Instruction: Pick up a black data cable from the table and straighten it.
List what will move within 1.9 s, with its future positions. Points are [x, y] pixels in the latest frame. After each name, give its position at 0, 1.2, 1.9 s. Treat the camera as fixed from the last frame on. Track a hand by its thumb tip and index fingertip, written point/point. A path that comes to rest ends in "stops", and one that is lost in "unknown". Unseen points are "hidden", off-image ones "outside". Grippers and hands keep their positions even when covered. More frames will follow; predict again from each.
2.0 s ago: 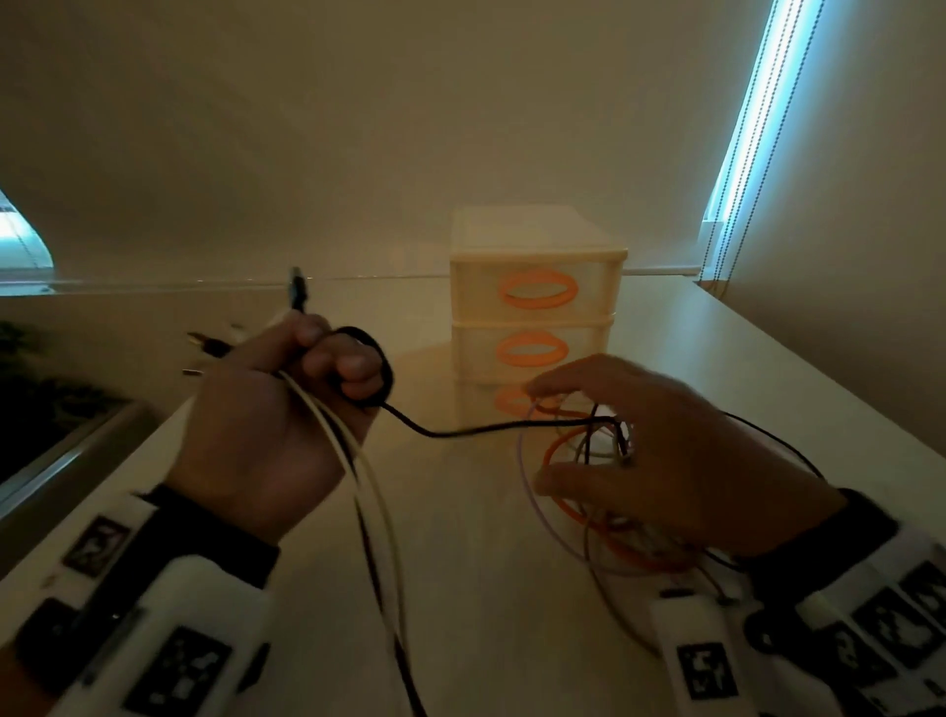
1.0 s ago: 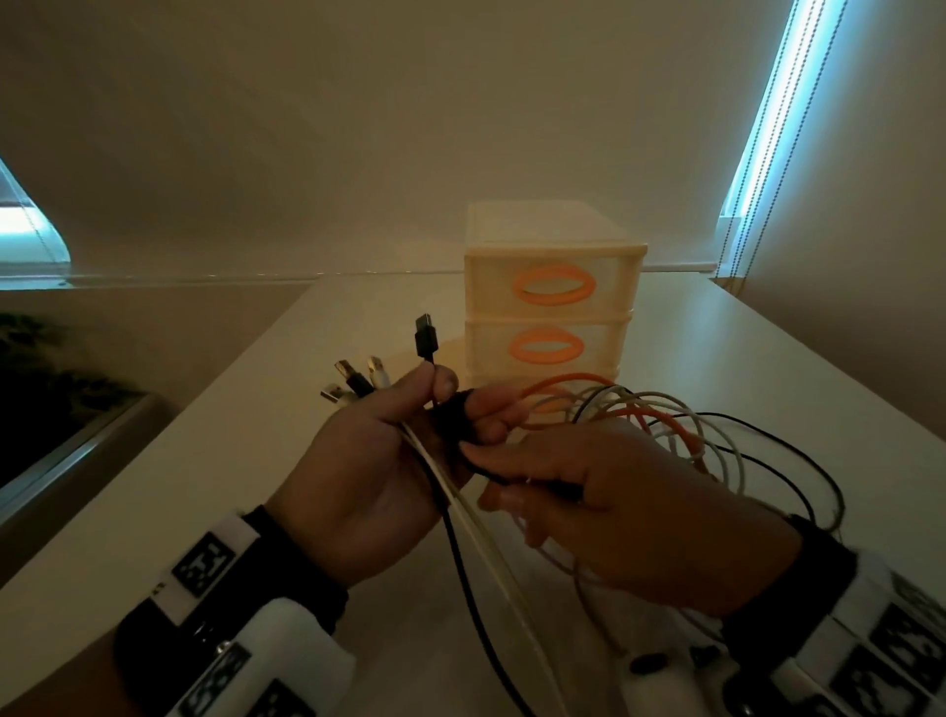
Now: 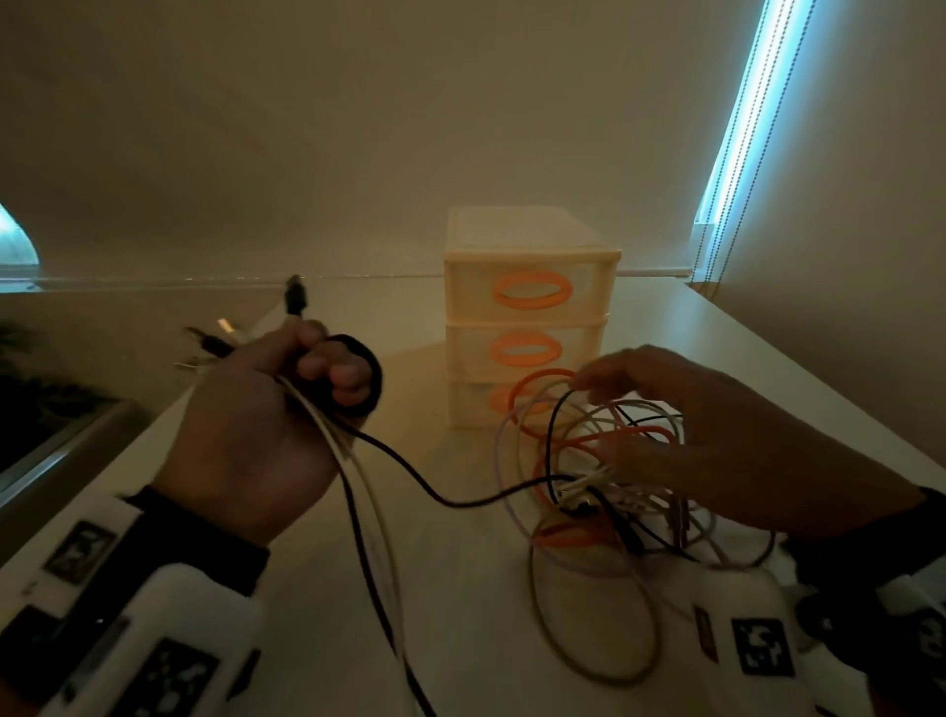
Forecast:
black data cable: [387, 451] [494, 493] [420, 432]
bunch of black and white cables: [347, 473] [432, 518] [390, 478]
tangle of colored cables: [599, 488] [662, 491] [565, 495]
left hand: [309, 328]/[302, 347] [481, 429]/[472, 470] [358, 345]/[356, 378]
right hand: [590, 455]/[568, 381] [518, 404]/[508, 425] [528, 556]/[519, 469]

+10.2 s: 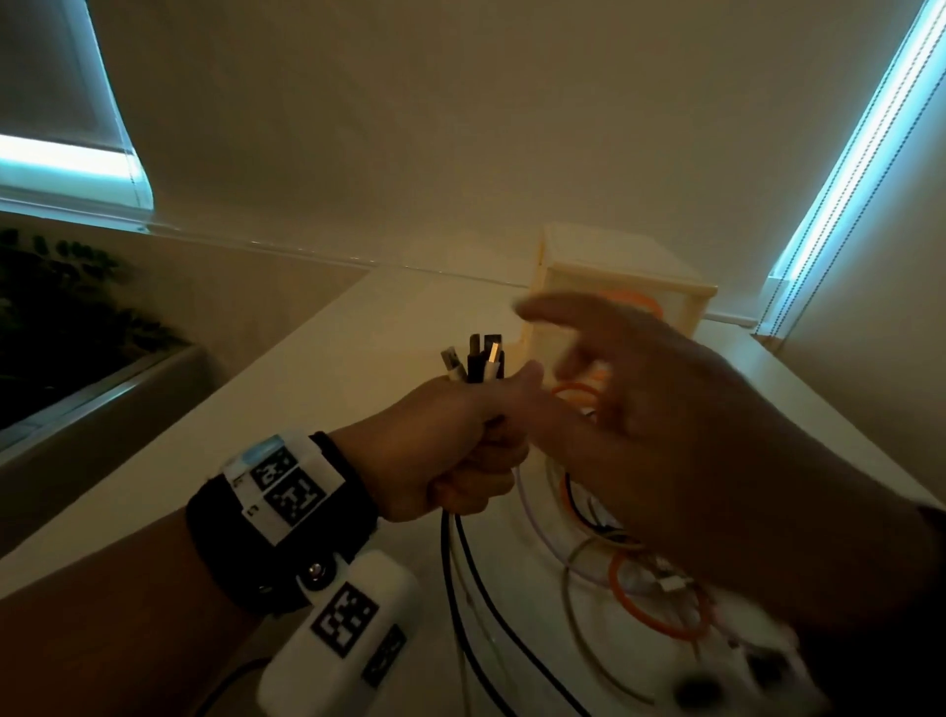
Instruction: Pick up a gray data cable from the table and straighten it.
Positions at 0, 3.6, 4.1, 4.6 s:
black data cable: [495, 614] [484, 639] [466, 625] [455, 622]
bunch of black and white cables: [451, 525] [379, 491] [383, 484] [404, 487]
tangle of colored cables: [628, 547] [628, 547] [628, 547] [640, 508]
left hand: [563, 393]/[478, 421] [457, 368]/[415, 408] [467, 370]/[426, 409] [481, 370]/[479, 429]

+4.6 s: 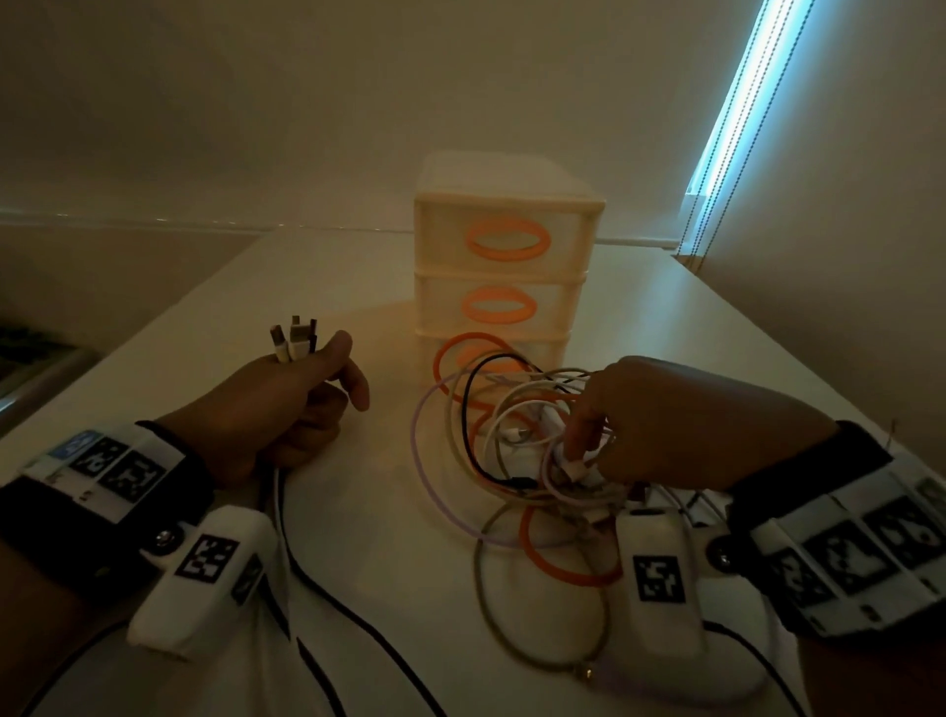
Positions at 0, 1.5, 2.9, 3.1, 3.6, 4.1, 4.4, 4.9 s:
black data cable: [352, 616] [379, 576] [398, 518] [408, 538] [402, 469] [404, 483] [386, 485] [391, 541]
gray data cable: [579, 461] [365, 291] [392, 343] [418, 339] [376, 304] [363, 313] [366, 295] [393, 364]
bunch of black and white cables: [276, 480] [323, 448] [313, 437] [350, 457] [286, 399] [274, 402] [249, 394] [319, 454]
tangle of colored cables: [540, 458] [562, 398] [458, 435] [476, 437] [477, 411] [499, 422] [546, 400] [496, 431]
left hand: [352, 333]/[365, 400] [363, 282]/[373, 349] [315, 262]/[348, 306] [388, 306]/[426, 334] [245, 215]/[276, 265] [232, 208]/[250, 265] [183, 203]/[204, 250] [344, 277]/[352, 338]
right hand: [590, 456]/[562, 463] [384, 313]/[386, 287] [437, 349]/[421, 376] [448, 341]/[438, 365] [459, 354]/[436, 337] [516, 397]/[506, 320] [642, 343]/[620, 321] [495, 330]/[477, 235]

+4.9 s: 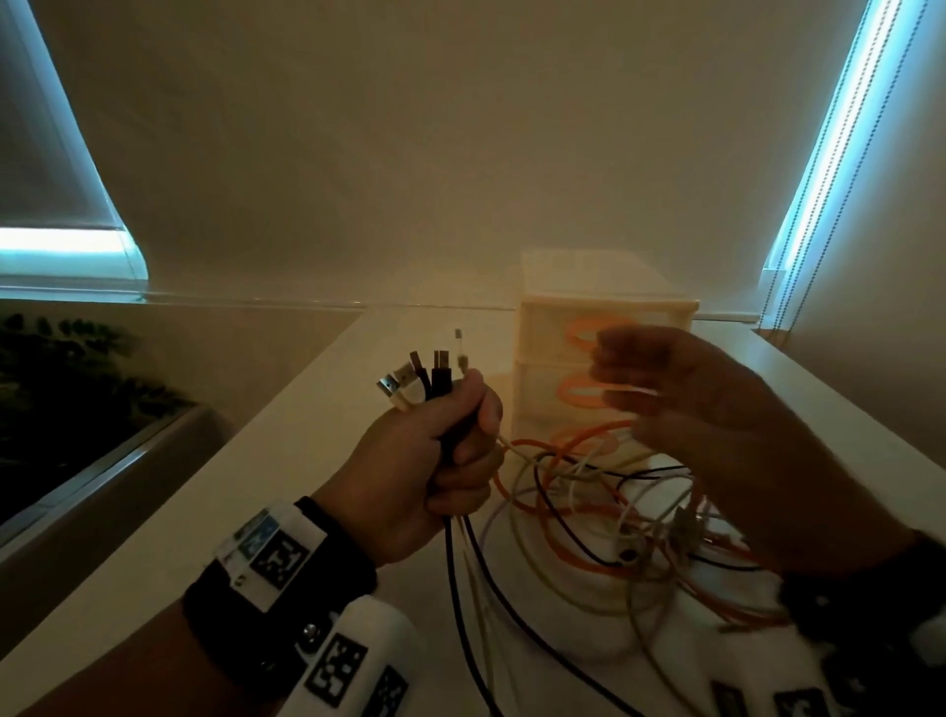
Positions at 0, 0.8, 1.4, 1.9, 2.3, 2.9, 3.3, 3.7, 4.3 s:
black data cable: [520, 624] [502, 567] [480, 650] [527, 601] [504, 593] [472, 590] [495, 579] [423, 622] [524, 596]
gray data cable: [517, 452] [454, 410] [534, 457] [497, 470] [488, 450] [464, 466] [467, 444] [486, 490] [487, 452]
bunch of black and white cables: [454, 532] [396, 472] [455, 528] [456, 502] [430, 486] [415, 485] [427, 476] [406, 502] [449, 494]
tangle of colored cables: [621, 525] [641, 512] [681, 525] [607, 528] [633, 521] [635, 529] [640, 518] [668, 530] [653, 524]
left hand: [475, 375]/[484, 429] [345, 320]/[367, 346] [521, 435]/[504, 488] [448, 367]/[462, 396] [419, 350]/[424, 381] [398, 340]/[405, 374] [406, 315]/[413, 349] [464, 366]/[443, 414] [430, 354]/[433, 397]
right hand: [617, 430]/[597, 345] [546, 464]/[538, 491] [588, 399]/[581, 424] [539, 500]/[543, 437] [624, 429]/[617, 430] [719, 468]/[697, 413] [498, 495]/[501, 513] [597, 400]/[599, 436] [536, 471]/[542, 495]

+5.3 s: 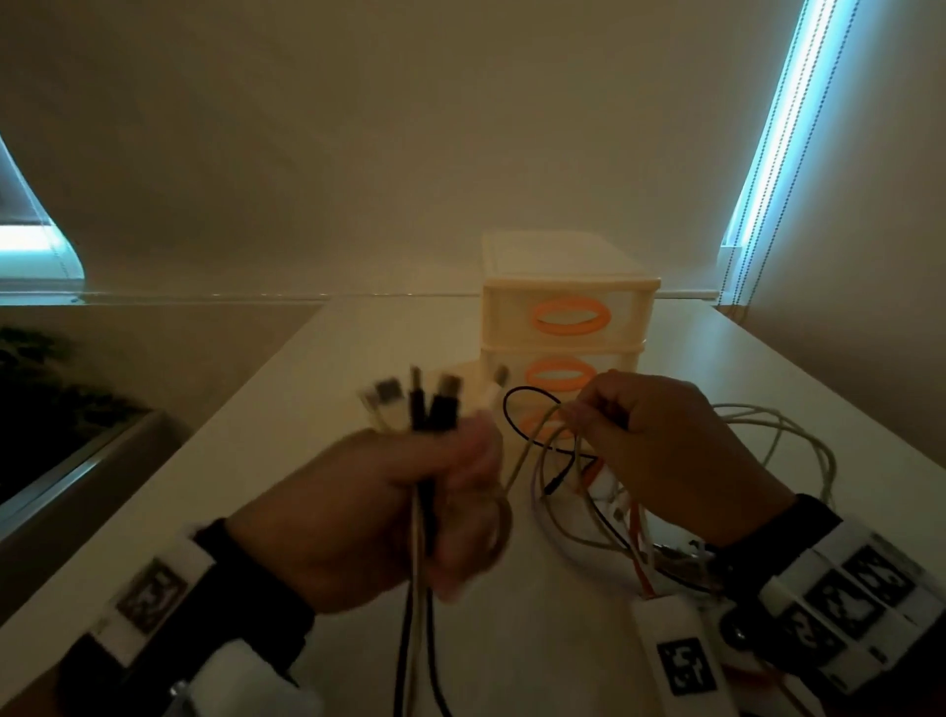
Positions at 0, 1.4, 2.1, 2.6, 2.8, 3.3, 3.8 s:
black data cable: [432, 650] [532, 651] [499, 607] [460, 583] [439, 597] [515, 608] [482, 594]
gray data cable: [507, 495] [513, 489] [469, 445] [409, 405] [443, 429] [485, 447] [464, 441]
bunch of black and white cables: [418, 547] [464, 541] [425, 508] [374, 477] [388, 493] [450, 513] [416, 500]
tangle of colored cables: [643, 510] [687, 534] [636, 504] [656, 515] [650, 513] [647, 529] [644, 508]
left hand: [487, 426]/[454, 479] [503, 419]/[502, 481] [404, 361]/[418, 403] [327, 309]/[323, 347] [366, 328]/[366, 373] [463, 379]/[456, 442] [398, 357]/[398, 407]
right hand: [566, 405]/[579, 434] [535, 423]/[535, 447] [520, 467]/[527, 491] [567, 435]/[564, 458] [566, 427]/[560, 447] [525, 443]/[517, 464] [530, 470]/[528, 498]

